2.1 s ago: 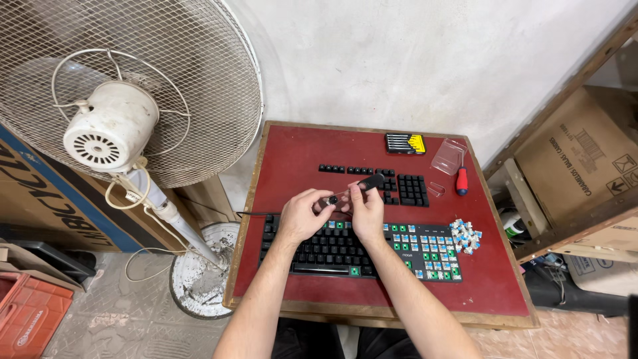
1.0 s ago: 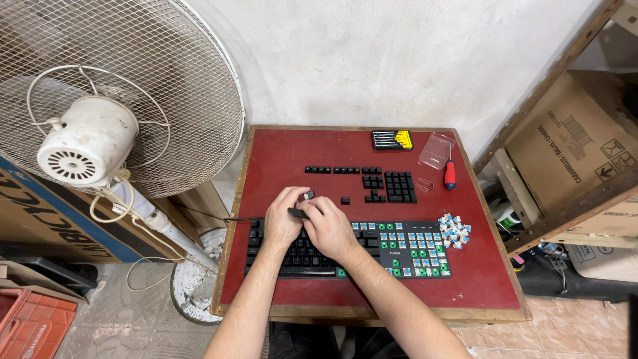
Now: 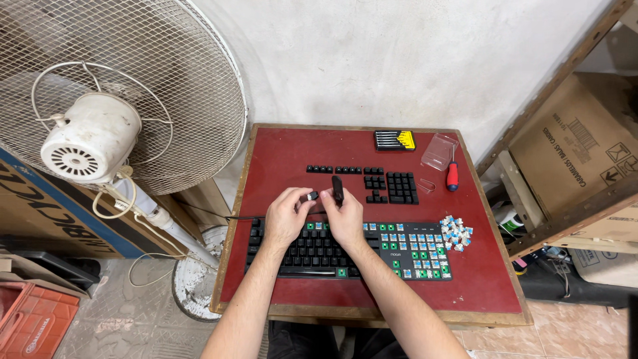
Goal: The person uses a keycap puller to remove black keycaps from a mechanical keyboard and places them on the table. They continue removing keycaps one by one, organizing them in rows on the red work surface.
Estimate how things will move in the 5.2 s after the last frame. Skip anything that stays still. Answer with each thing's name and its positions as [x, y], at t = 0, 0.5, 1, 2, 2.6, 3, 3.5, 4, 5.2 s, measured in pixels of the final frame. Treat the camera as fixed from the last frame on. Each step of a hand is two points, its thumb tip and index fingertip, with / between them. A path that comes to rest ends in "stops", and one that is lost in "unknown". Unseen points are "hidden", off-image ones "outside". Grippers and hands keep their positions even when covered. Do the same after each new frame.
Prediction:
black keycap: [313, 195] hidden hidden [299, 168] stops
left hand: [312, 202]/[311, 191] [312, 204]/[310, 196] [309, 205]/[314, 191] [303, 172]/[301, 167] [302, 171]/[300, 163] [302, 171]/[301, 162] [303, 170]/[302, 167] [302, 170]/[302, 168] [312, 195]/[307, 193]
right hand: [327, 191]/[328, 195] [321, 196]/[326, 201] [308, 204]/[312, 197] [333, 187]/[330, 197] [336, 188]/[333, 197] [337, 188]/[334, 195] [336, 187]/[334, 196] [336, 188]/[334, 195] [322, 196]/[327, 192]

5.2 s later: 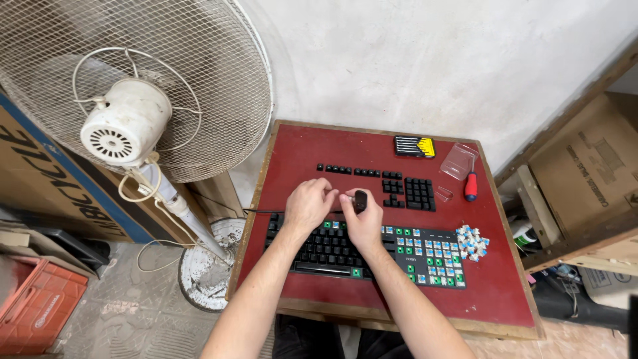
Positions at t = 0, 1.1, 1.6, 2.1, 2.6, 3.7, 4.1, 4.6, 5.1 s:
black wire keycap puller: [359, 202] [487, 237] [393, 197] [317, 207] [314, 208] [365, 187] [333, 196] [336, 195] [350, 190]
left hand: [333, 194]/[328, 192] [327, 198]/[323, 201] [314, 187]/[312, 191] [293, 177]/[307, 188] [293, 178]/[307, 189] [327, 204]/[327, 194] [326, 206]/[330, 196] [327, 205]/[330, 198] [324, 202]/[325, 194]
right hand: [345, 196]/[349, 192] [474, 234]/[479, 231] [386, 196]/[375, 202] [302, 209]/[306, 209] [301, 218]/[304, 214] [355, 186]/[349, 199] [327, 200]/[330, 200] [330, 199]/[332, 199] [335, 197]/[338, 198]

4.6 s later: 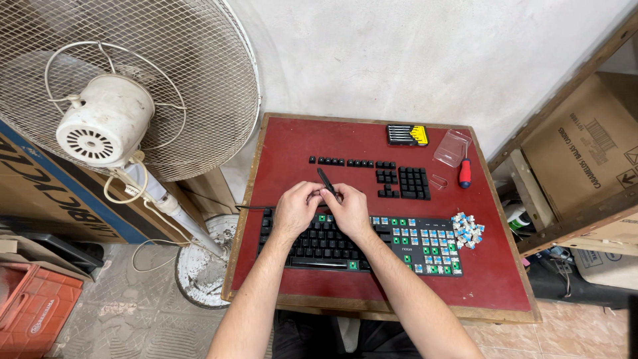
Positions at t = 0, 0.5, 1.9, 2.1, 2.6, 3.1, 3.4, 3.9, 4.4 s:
black wire keycap puller: [329, 186] [343, 180] [351, 180] stops
left hand: [320, 197]/[323, 189] [318, 194]/[318, 185] [303, 170]/[299, 167] [302, 163]/[298, 156] [301, 164]/[301, 155] [305, 162]/[303, 156] [306, 162]/[303, 156] [306, 162]/[303, 156] [308, 156]/[305, 150]
right hand: [323, 190]/[325, 191] [328, 188]/[331, 189] [342, 179]/[340, 187] [343, 178]/[340, 186] [345, 178]/[340, 187] [344, 178]/[339, 186] [344, 179]/[340, 187] [344, 179]/[339, 187] [340, 184]/[342, 185]

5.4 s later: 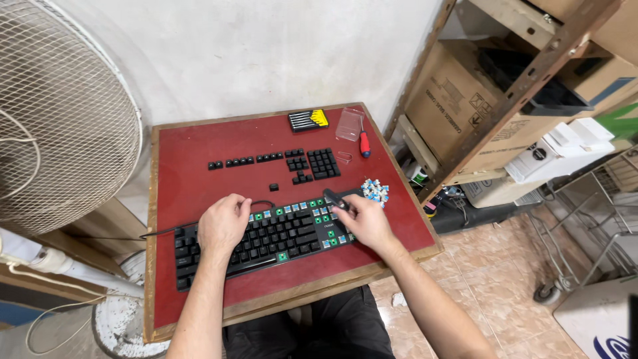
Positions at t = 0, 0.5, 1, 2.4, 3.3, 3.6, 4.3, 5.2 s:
black wire keycap puller: [339, 201] [384, 183] [300, 179] [213, 204] [246, 183] [250, 180] stops
black keycap: hidden hidden hidden hidden [211, 201] [201, 197] [195, 175] [199, 168]
left hand: [249, 203]/[245, 205] [248, 203]/[245, 206] [224, 192]/[224, 193] [182, 192]/[193, 196] [219, 207]/[215, 194] [212, 203]/[207, 193] [203, 181]/[199, 173] [201, 173]/[197, 165]
right hand: [335, 212]/[338, 206] [374, 188]/[379, 183] [301, 184]/[287, 189] [198, 217]/[203, 217] [232, 185]/[230, 191] [236, 183]/[234, 190] [243, 183]/[239, 188] [242, 183]/[238, 189]

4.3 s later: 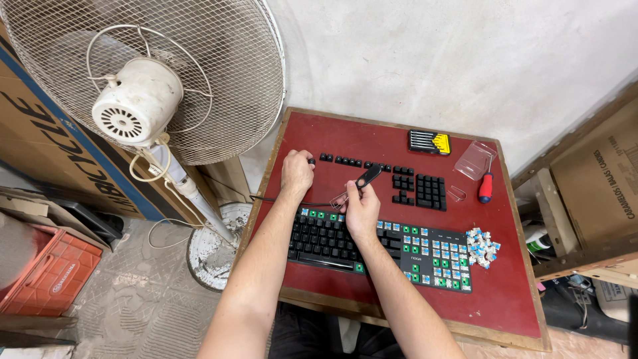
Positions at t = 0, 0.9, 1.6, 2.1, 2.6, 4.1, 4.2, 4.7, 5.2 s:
black wire keycap puller: [363, 182] [363, 181] [362, 182] [362, 182] [337, 193] [362, 178] [372, 180] [378, 182] [381, 184]
black keycap: hidden hidden hidden hidden hidden [331, 187] [338, 189] [343, 190] [346, 192]
blue and white key switch: hidden hidden hidden hidden hidden [326, 189] [333, 191] [339, 192] [341, 194]
left hand: [315, 167]/[313, 159] [314, 159]/[314, 151] [315, 158]/[314, 151] [315, 159]/[313, 151] [304, 166]/[303, 164] [314, 189]/[316, 181] [317, 189]/[317, 181] [342, 198]/[343, 186] [342, 198]/[342, 189]
right hand: [351, 183]/[345, 187] [350, 182]/[344, 187] [350, 183]/[344, 187] [350, 183]/[344, 187] [325, 194]/[325, 193] [357, 174]/[349, 178] [363, 176]/[355, 180] [376, 177]/[365, 181] [377, 177]/[367, 185]

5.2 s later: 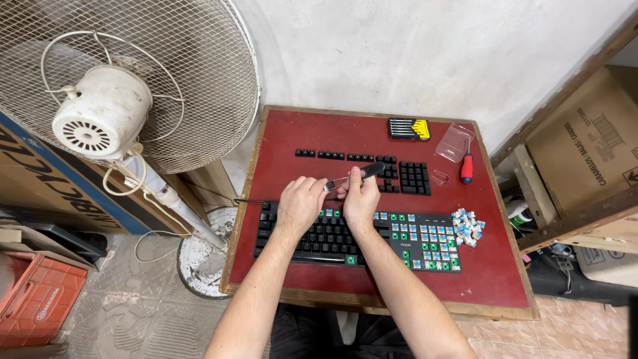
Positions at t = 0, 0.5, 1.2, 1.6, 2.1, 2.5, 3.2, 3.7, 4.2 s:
black wire keycap puller: [363, 174] [374, 174] [338, 174] [334, 176] [323, 181] [327, 188] [340, 191] [339, 188] [329, 178]
black keycap: [330, 185] [330, 189] hidden hidden hidden hidden [376, 199] stops
blue and white key switch: [325, 187] [325, 191] hidden hidden hidden hidden [452, 218] [475, 227] hidden
left hand: [326, 191]/[325, 183] [331, 196]/[326, 194] [321, 187]/[322, 183] [323, 189]/[320, 183] [315, 187]/[313, 181] [319, 197]/[320, 163] [328, 195]/[334, 190] [330, 193]/[331, 187] [327, 187]/[325, 181]
right hand: [358, 167]/[350, 176] [372, 166]/[353, 175] [328, 176]/[330, 180] [325, 178]/[326, 184] [315, 182]/[314, 175] [325, 191]/[330, 182] [446, 224]/[448, 209] [473, 232]/[471, 219] [391, 202]/[388, 193]

